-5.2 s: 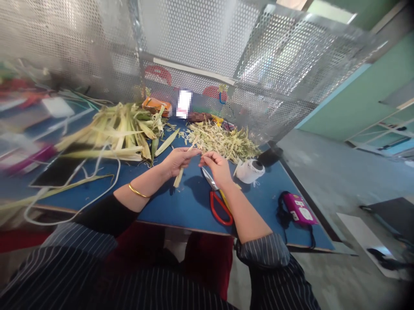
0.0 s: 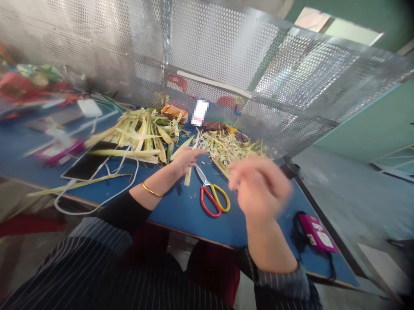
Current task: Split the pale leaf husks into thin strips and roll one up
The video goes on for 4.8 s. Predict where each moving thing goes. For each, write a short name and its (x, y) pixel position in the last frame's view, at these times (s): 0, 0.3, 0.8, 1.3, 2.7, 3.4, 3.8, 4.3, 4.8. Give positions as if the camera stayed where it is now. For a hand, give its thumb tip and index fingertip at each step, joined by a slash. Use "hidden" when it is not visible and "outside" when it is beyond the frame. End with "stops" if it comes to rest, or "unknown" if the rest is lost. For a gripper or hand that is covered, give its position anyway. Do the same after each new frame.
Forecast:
pale split husk strips: (192, 159) (194, 166) (193, 176) (201, 176) (215, 168) (218, 161) (220, 161) (220, 165) (212, 180)
left hand: (208, 152)/(201, 154) (210, 154)/(207, 157) (208, 152)/(209, 156) (217, 160)/(219, 167) (216, 165)/(214, 169) (208, 153)/(206, 155) (209, 153)/(206, 157) (207, 151)/(205, 155) (217, 163)/(216, 163)
right hand: (225, 167)/(220, 163) (208, 160)/(207, 159) (241, 156)/(244, 148) (219, 156)/(216, 159) (230, 153)/(228, 156) (233, 153)/(234, 157) (237, 150)/(236, 158) (234, 151)/(235, 159) (218, 157)/(220, 163)

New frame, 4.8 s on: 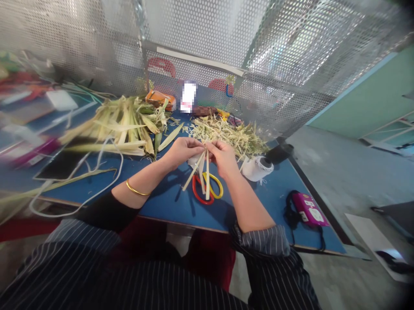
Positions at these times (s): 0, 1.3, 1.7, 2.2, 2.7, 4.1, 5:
pale split husk strips: (201, 167) (201, 155) (203, 162) (198, 161) (204, 162) (193, 146) (202, 154)
left hand: (205, 149)/(205, 149) (201, 150)/(203, 152) (207, 153)/(212, 157) (199, 147)/(202, 148) (215, 160)/(214, 165) (198, 140)/(199, 140) (211, 156)/(206, 163)
right hand: (206, 142)/(209, 149) (210, 146)/(208, 142) (210, 145)/(211, 148) (204, 164)/(199, 162) (211, 142)/(209, 138) (194, 154)/(196, 150) (208, 142)/(204, 154)

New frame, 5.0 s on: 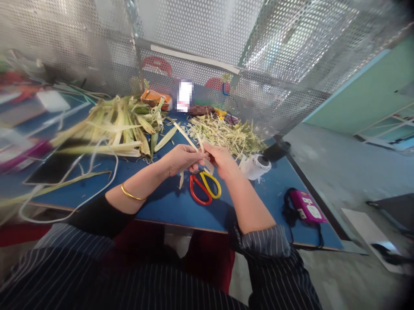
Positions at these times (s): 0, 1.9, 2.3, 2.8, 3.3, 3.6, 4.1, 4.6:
pale split husk strips: (199, 154) (192, 150) (203, 153) (199, 154) (198, 153) (194, 145) (207, 152) (205, 152)
left hand: (208, 155)/(203, 163) (200, 145)/(201, 149) (204, 145)/(205, 154) (200, 145)/(202, 150) (199, 143)/(201, 147) (192, 135)/(193, 140) (203, 151)/(201, 158) (207, 156)/(204, 162)
right hand: (204, 142)/(201, 154) (186, 165)/(180, 166) (207, 144)/(207, 151) (202, 145)/(203, 152) (201, 145)/(200, 154) (205, 148)/(201, 144) (211, 147)/(207, 150) (205, 146)/(210, 154)

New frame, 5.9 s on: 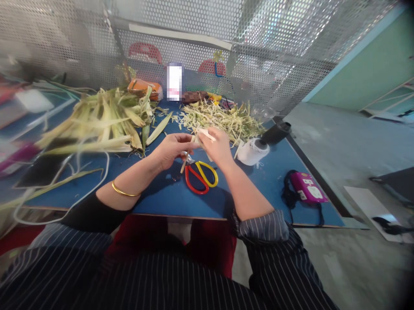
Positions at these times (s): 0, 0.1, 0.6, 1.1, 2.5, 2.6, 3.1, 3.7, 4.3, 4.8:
pale split husk strips: (199, 139) (198, 139) (189, 134) (194, 132) (194, 142) (194, 146) (204, 154) (204, 152) (194, 140) (191, 136)
left hand: (199, 146)/(199, 143) (200, 145)/(199, 143) (187, 130)/(186, 129) (194, 135)/(191, 133) (194, 144)/(193, 144) (194, 146)/(194, 146) (198, 157)/(206, 159) (201, 153)/(208, 157) (198, 138)/(198, 147) (193, 132)/(193, 140)
right hand: (200, 133)/(209, 143) (199, 133)/(206, 142) (198, 136)/(193, 132) (204, 125)/(200, 132) (193, 138)/(196, 138) (193, 138)/(196, 141) (212, 123)/(212, 131) (228, 114)/(225, 122) (202, 131)/(199, 134) (226, 119)/(223, 121)

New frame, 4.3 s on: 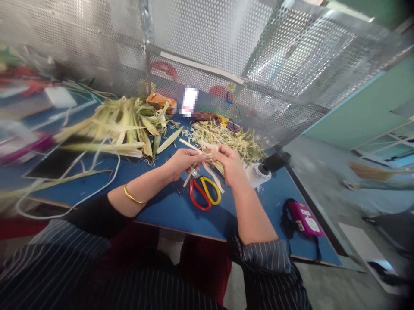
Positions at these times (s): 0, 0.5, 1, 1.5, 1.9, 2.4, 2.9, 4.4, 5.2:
pale split husk strips: (206, 157) (203, 152) (197, 147) (198, 143) (196, 146) (198, 148) (197, 147) (203, 156) (204, 152)
left hand: (210, 156)/(208, 164) (206, 150)/(204, 156) (202, 144)/(199, 153) (204, 148)/(204, 149) (202, 143)/(201, 145) (202, 144)/(203, 150) (202, 145)/(200, 150) (212, 161)/(205, 167) (211, 163)/(209, 168)
right hand: (215, 151)/(211, 152) (237, 143)/(233, 144) (189, 161)/(191, 166) (199, 158)/(197, 161) (200, 158)/(198, 164) (208, 152)/(205, 154) (212, 151)/(210, 156) (214, 149)/(215, 157) (215, 150)/(213, 153)

